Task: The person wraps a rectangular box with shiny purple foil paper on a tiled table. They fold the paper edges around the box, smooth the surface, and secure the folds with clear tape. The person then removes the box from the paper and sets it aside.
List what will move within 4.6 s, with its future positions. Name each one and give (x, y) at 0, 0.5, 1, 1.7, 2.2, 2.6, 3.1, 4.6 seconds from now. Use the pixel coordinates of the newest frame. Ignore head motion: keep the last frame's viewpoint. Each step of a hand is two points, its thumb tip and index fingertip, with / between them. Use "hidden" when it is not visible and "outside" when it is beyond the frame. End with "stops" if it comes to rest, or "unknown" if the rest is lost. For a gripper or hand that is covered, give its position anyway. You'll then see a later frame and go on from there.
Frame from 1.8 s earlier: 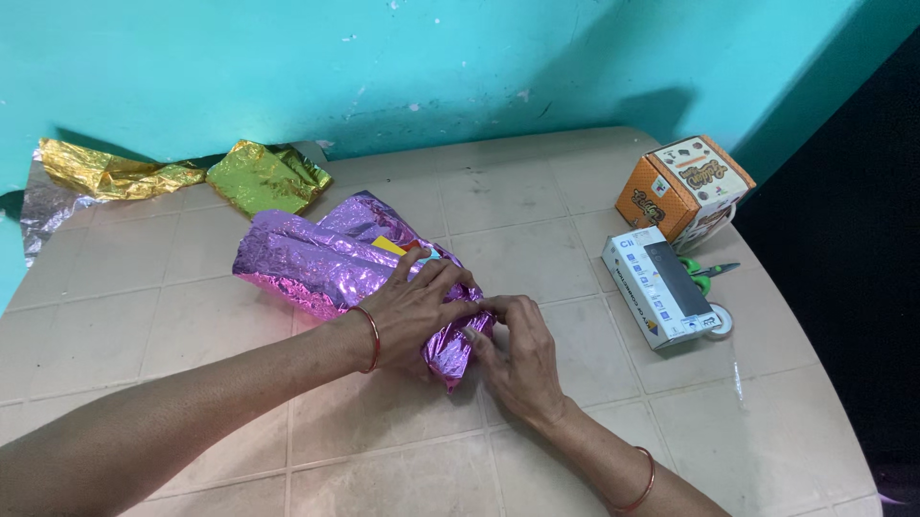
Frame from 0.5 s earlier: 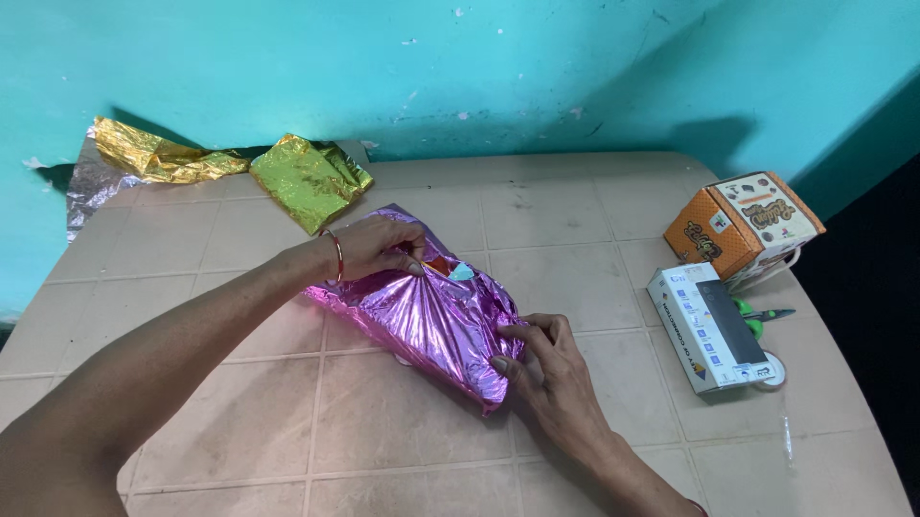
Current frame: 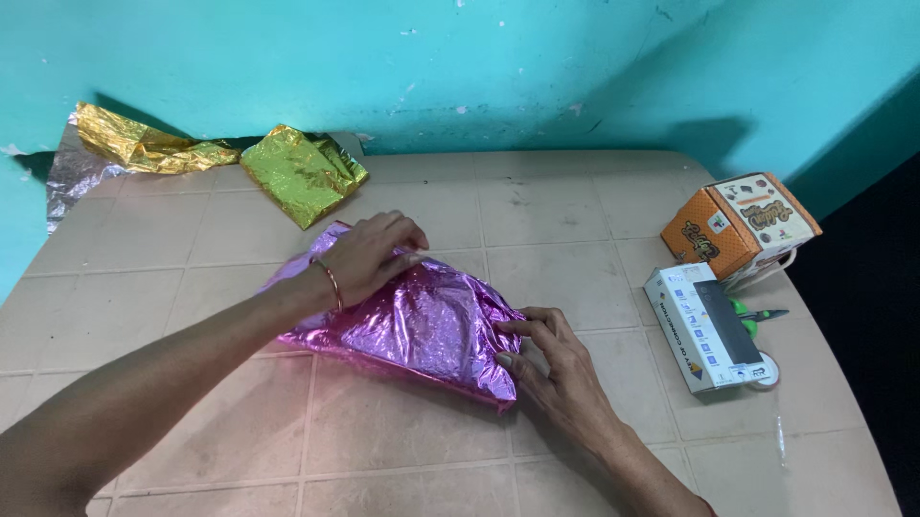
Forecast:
shiny purple foil wrapping paper: (410, 319) (406, 325) (402, 322) (407, 327) (392, 333) (392, 329) (388, 336) (385, 339)
left hand: (422, 262)/(421, 241) (447, 304)/(448, 275) (446, 287)/(433, 282) (445, 287)/(442, 274) (420, 292)/(426, 289) (423, 300)/(425, 286) (455, 310)/(466, 287) (475, 298)/(472, 290)
right hand: (497, 360)/(496, 329) (498, 358)/(498, 327) (494, 360)/(494, 327) (494, 361)/(511, 308) (491, 361)/(496, 319) stops

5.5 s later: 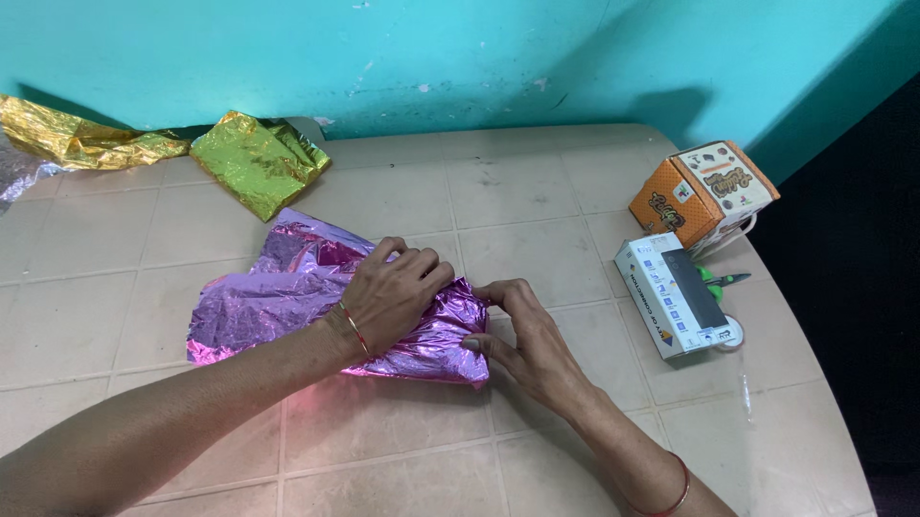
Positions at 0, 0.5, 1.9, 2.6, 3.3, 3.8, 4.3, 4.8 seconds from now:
shiny purple foil wrapping paper: (333, 299) (332, 302) (355, 321) (361, 325) (329, 310) (333, 316) (345, 321) (342, 319)
left hand: (437, 286)/(447, 272) (442, 301)/(434, 283) (456, 258)/(463, 265) (453, 283)/(466, 259) (467, 310)/(466, 287) (460, 316)/(462, 288) (335, 323)/(321, 281) (330, 293)/(311, 296)
right hand: (466, 343)/(475, 294) (469, 333)/(483, 291) (464, 342)/(461, 286) (463, 341)/(469, 296) (471, 321)/(490, 270) (444, 254)/(463, 214) (412, 271)/(429, 238) (410, 270)/(417, 246)

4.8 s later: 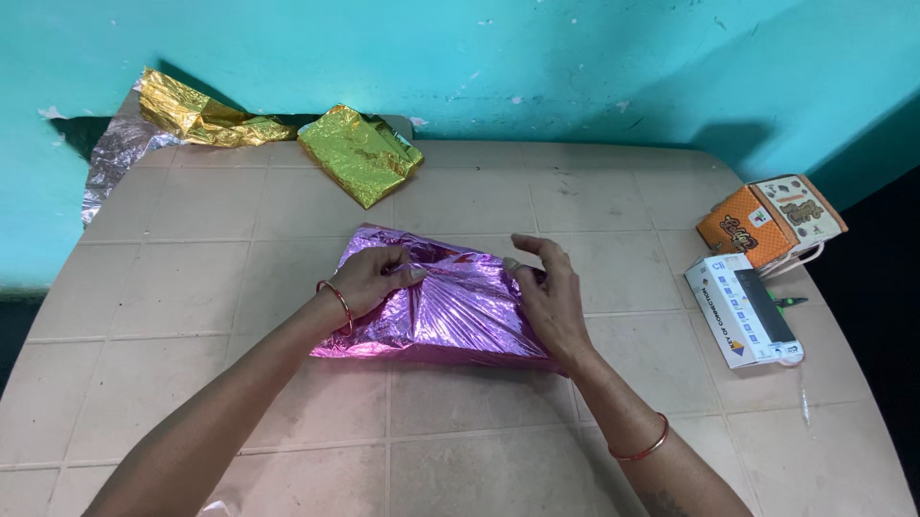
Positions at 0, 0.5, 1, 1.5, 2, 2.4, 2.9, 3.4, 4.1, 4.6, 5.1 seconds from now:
left hand: (426, 278)/(405, 279) (416, 268)/(407, 275) (482, 287)/(477, 251) (468, 284)/(465, 261) (460, 266)/(436, 253) (486, 305)/(484, 286) (491, 290)/(490, 274) (493, 280)/(476, 271) (456, 265)/(442, 268) (423, 267)/(417, 268) (388, 194)/(358, 212)
right hand: (514, 262)/(517, 241) (507, 260)/(496, 264) (564, 250)/(558, 231) (571, 253)/(565, 235) (541, 263)/(541, 237) (556, 255)/(553, 238) (575, 257)/(570, 239) (520, 277)/(517, 263) (508, 270)/(512, 256) (464, 310)/(463, 274) (466, 311)/(469, 271)

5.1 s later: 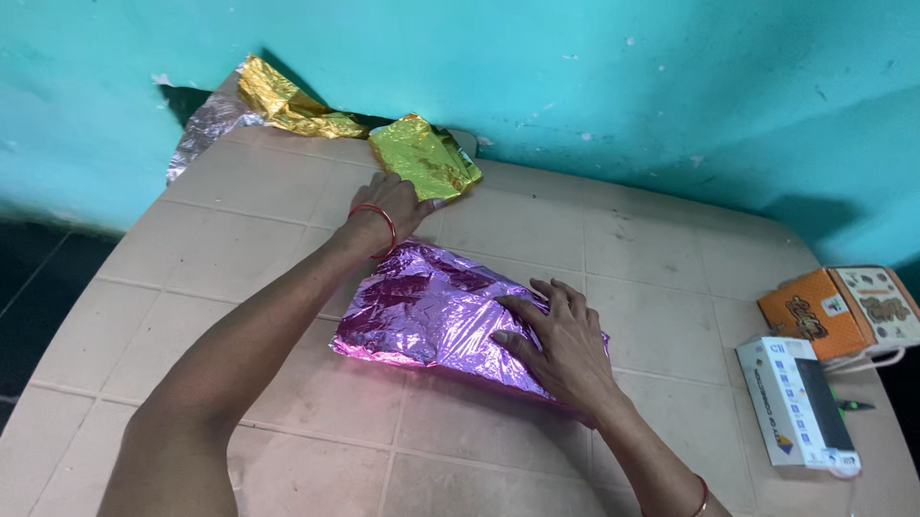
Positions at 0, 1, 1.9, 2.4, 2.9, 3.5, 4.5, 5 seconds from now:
shiny purple foil wrapping paper: (453, 319) (458, 319) (464, 332) (470, 330) (459, 330) (449, 335) (445, 328) (430, 321)
left hand: (440, 206)/(407, 217) (419, 232)/(411, 201) (475, 298)/(481, 293) (484, 307)/(470, 298) (506, 314)/(522, 289) (511, 323)/(518, 305) (530, 331)/(513, 308) (517, 321)/(548, 310)
right hand: (493, 339)/(504, 299) (490, 338)/(501, 299) (486, 350)/(537, 273) (537, 305)/(571, 260) (599, 299)/(599, 268) (610, 286)/(609, 270) (579, 335)/(569, 329) (575, 352)/(565, 338)

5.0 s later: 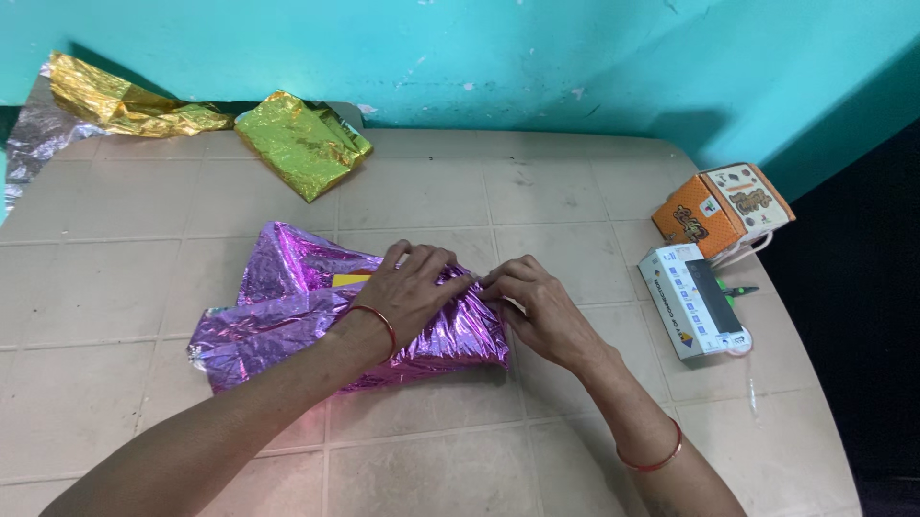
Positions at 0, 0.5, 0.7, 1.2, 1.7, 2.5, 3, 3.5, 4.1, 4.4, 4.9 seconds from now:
shiny purple foil wrapping paper: (345, 310) (335, 312) (356, 323) (352, 320) (356, 325) (356, 322) (354, 324) (356, 328) (392, 315) (424, 283) (427, 323)
yellow 9i phone box: (354, 284) (353, 281) (378, 281) (363, 281) (363, 286) (375, 277) (378, 282) (360, 285) (382, 278) (421, 251) (440, 279)
left hand: (436, 290)/(465, 272) (439, 284)/(442, 259) (383, 255)/(381, 233) (369, 249)/(373, 247) (357, 233)/(356, 230) (389, 269)/(383, 242) (385, 263)/(391, 260) (338, 265)/(326, 214) (354, 358)/(354, 247) (354, 250)/(347, 174) (339, 272)/(277, 211)
right hand: (496, 307)/(484, 296) (463, 225)/(469, 211) (473, 227)/(474, 218) (474, 230)/(474, 214) (435, 269)/(449, 232) (422, 264)/(424, 252) (431, 270)/(442, 230) (481, 222)/(493, 198) (516, 321)/(513, 293) (548, 310)/(533, 301) (541, 323)/(544, 291)

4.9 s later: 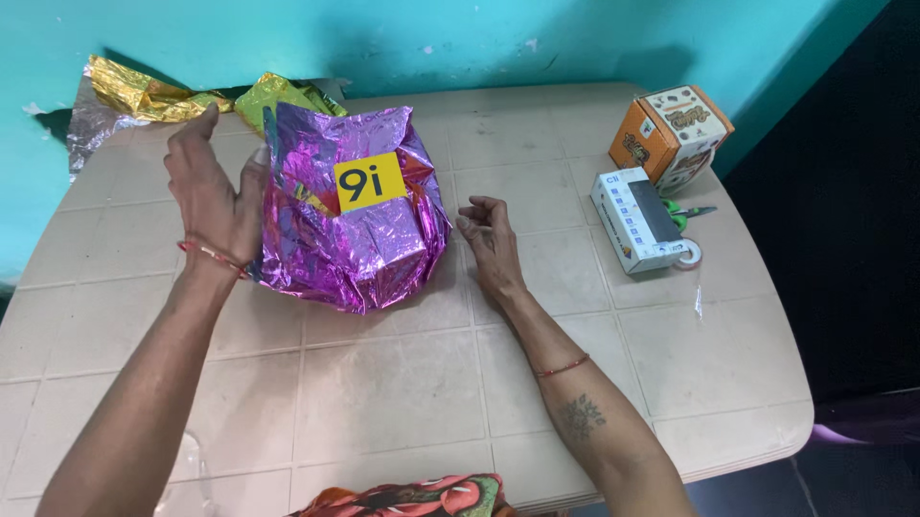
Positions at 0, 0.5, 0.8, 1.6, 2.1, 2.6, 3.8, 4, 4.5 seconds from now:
shiny purple foil wrapping paper: (352, 215) (351, 233) (338, 224) (354, 229) (354, 230) (353, 232) (369, 262) (363, 286) (364, 274)
yellow 9i phone box: (369, 185) (371, 186) (360, 182) (343, 210) stops
left hand: (264, 162)/(211, 114) (204, 275)/(215, 246) (170, 339)/(192, 285) (216, 330)/(248, 285) (168, 322)/(233, 295) (192, 286)/(231, 277) (257, 284)/(263, 273) (258, 392)/(264, 378) (226, 232)/(206, 243)
right hand: (459, 218)/(472, 199) (440, 242)/(456, 196) (461, 215)/(458, 199) (465, 245)/(452, 227) (465, 243)/(462, 235) (465, 257)/(458, 252) (480, 265)/(489, 274) (497, 268)/(492, 275) (547, 210)/(544, 192)

